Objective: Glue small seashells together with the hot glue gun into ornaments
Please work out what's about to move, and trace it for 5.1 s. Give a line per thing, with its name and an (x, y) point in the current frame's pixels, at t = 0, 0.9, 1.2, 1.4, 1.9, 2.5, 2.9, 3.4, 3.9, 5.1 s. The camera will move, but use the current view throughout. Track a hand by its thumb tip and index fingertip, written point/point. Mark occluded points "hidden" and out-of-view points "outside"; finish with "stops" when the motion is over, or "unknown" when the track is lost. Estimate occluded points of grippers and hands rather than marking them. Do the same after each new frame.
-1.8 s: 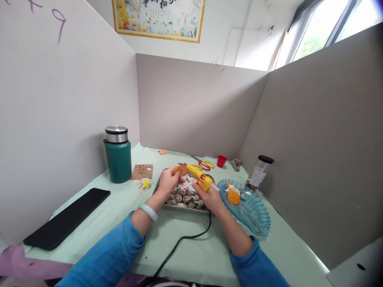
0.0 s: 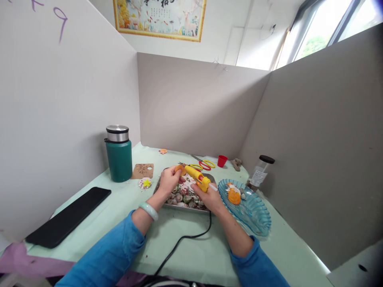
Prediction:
yellow hot glue gun: (198, 177) (199, 177) (199, 177) (200, 176) (191, 190) (192, 194) stops
orange seashell ornament: (179, 169) (179, 168) (179, 169) (175, 166) (178, 167) (190, 177) stops
left hand: (182, 171)/(183, 171) (180, 169)/(181, 172) (180, 169)/(181, 172) (176, 166)/(178, 168) (182, 167)/(180, 167) (194, 178)/(193, 176) stops
right hand: (193, 184)/(198, 193) (193, 184)/(199, 193) (193, 184)/(198, 192) (194, 182)/(198, 190) (190, 194)/(194, 190) (199, 177)/(199, 182) (199, 177)/(199, 184) (200, 177)/(200, 184) (197, 181)/(199, 186) (195, 182)/(198, 188)

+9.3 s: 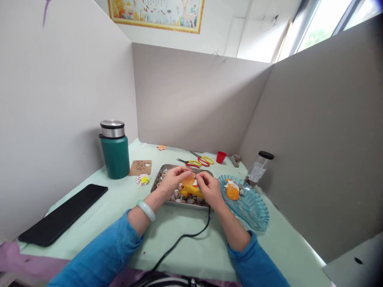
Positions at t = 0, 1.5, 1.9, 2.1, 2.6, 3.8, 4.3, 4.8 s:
yellow hot glue gun: (190, 191) (190, 191) (190, 191) (190, 191) (190, 191) (209, 164) (202, 169) (196, 173)
orange seashell ornament: (189, 179) (190, 178) (189, 179) (189, 181) (187, 175) (175, 166) stops
left hand: (192, 173)/(191, 173) (194, 176)/(196, 174) (193, 175)/(194, 176) (194, 175)/(194, 176) (191, 173)/(190, 172) (181, 162)/(178, 163) (183, 164)/(180, 163) (180, 165)/(178, 165)
right hand: (197, 176)/(196, 182) (197, 177)/(197, 181) (196, 178)/(196, 182) (196, 178)/(196, 183) (197, 175)/(195, 178) (204, 172)/(202, 170) unknown

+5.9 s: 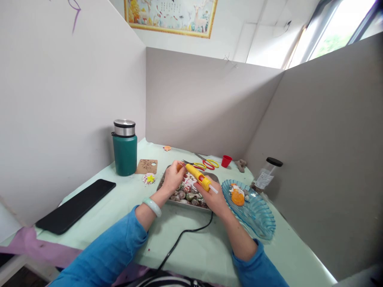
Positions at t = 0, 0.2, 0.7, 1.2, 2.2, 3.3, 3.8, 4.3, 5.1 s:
yellow hot glue gun: (199, 176) (198, 176) (198, 176) (198, 176) (198, 177) (199, 176) (199, 176) (199, 176) (196, 185)

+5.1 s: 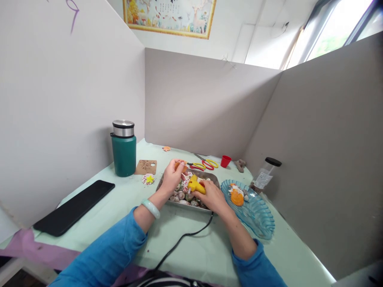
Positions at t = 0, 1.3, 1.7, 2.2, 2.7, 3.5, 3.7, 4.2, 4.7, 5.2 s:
orange seashell ornament: (182, 167) (193, 177) (193, 177) (193, 177) (193, 177) (193, 177) (193, 177) (193, 178) (193, 177) (196, 178)
left hand: (184, 163)/(183, 163) (197, 174)/(195, 175) (197, 175)/(196, 175) (197, 175)/(196, 176) (197, 176)/(195, 177) (197, 175)/(196, 177) (197, 175)/(196, 177) (197, 174)/(195, 176) (200, 178)/(199, 176) (200, 180)/(199, 174)
right hand: (194, 191)/(199, 185) (202, 178)/(201, 184) stops

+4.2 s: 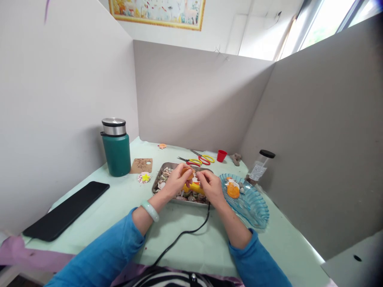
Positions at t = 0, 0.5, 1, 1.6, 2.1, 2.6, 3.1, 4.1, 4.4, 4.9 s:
orange seashell ornament: (189, 174) (189, 173) (192, 174) (196, 178) (196, 178) (196, 177) (196, 176) stops
left hand: (192, 170)/(191, 172) (195, 174)/(194, 172) (196, 175)/(194, 170) (196, 173)/(195, 176) (197, 177)/(194, 178) (196, 176)/(193, 176) stops

